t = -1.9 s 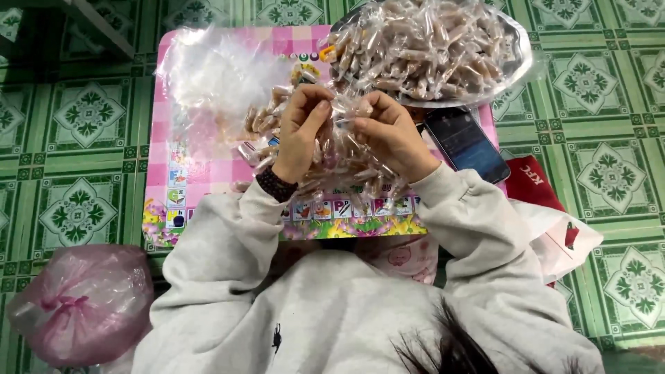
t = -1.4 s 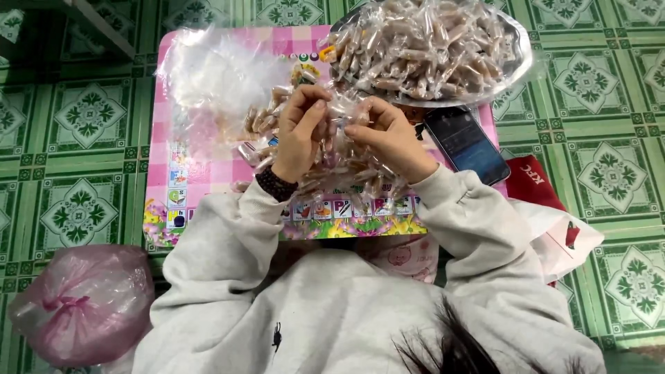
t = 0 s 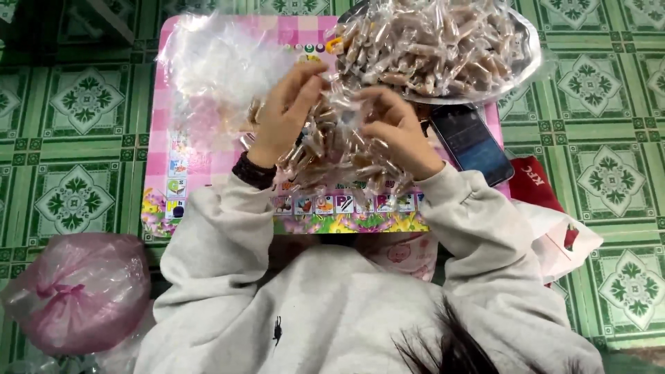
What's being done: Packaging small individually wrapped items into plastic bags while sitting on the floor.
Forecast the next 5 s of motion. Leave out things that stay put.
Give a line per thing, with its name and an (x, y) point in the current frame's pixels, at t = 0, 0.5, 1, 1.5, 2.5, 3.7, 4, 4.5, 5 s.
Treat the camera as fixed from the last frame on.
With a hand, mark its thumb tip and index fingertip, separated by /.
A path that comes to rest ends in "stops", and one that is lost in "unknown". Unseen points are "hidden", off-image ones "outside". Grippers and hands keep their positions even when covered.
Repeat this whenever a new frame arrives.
small clear plastic bag: (342, 102) (350, 106) (356, 105) (363, 102) (359, 96) (361, 91) (363, 89) (365, 89) (348, 98)
left hand: (318, 85)/(328, 68) (347, 110)/(337, 70) (350, 113)/(352, 81) (342, 99)/(352, 82) (343, 114)/(342, 58) (338, 118)/(339, 57) (335, 115)/(335, 56) (332, 114)/(334, 54) (311, 98)/(306, 40)
right hand: (364, 135)/(355, 98) (372, 108)/(363, 99) (373, 105)/(376, 105) (389, 90)/(402, 90) (373, 119)/(383, 65) (384, 116)/(388, 59) (390, 110)/(397, 54) (395, 108)/(399, 54) (386, 105)/(390, 62)

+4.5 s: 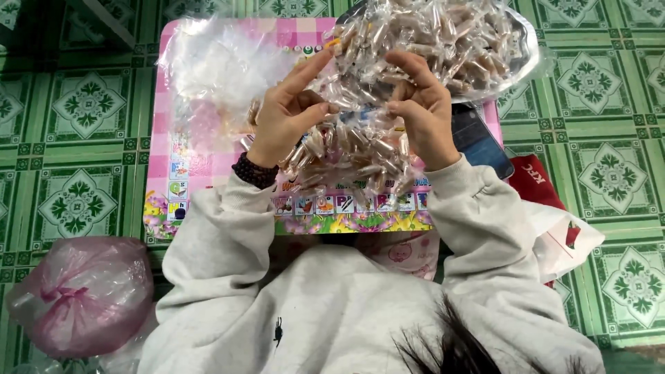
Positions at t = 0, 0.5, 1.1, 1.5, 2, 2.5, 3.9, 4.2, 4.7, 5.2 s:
small clear plastic bag: (359, 89) (342, 98) (344, 93) (345, 92) (343, 92) (344, 92) (338, 93) (343, 94) (347, 90) (342, 95)
left hand: (328, 115)/(327, 55) (306, 100)/(299, 42) (163, 25)/(176, 1) (197, 53)/(202, 38) (238, 89)/(229, 32) (205, 85)/(224, 62) (237, 166)/(224, 122) (249, 69)/(247, 63) (241, 36)/(237, 23) (208, 136)/(210, 129)
right hand: (389, 107)/(392, 54) (380, 105)/(383, 62) (377, 100)/(372, 90) (377, 104)/(373, 92) (375, 108)/(369, 96) (375, 106)/(368, 96) (373, 106)/(365, 96) (376, 107)/(368, 98) (381, 107)/(373, 96) (374, 107)/(366, 102)

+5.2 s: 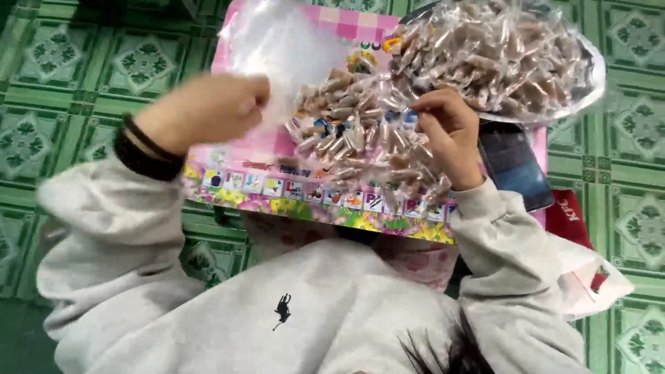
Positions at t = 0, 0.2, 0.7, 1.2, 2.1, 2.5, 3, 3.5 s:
stack of clear plastic bags: (283, 50) (283, 50) (299, 39) (294, 32) (280, 36) (279, 36) (279, 41) (279, 41)
left hand: (256, 112)/(258, 106) (243, 26)/(244, 10) (299, 52)/outside (278, 43)/(271, 21) (262, 35)/(255, 12) (261, 40)/(228, 2) (239, 23)/outside (313, 15)/(325, 11)

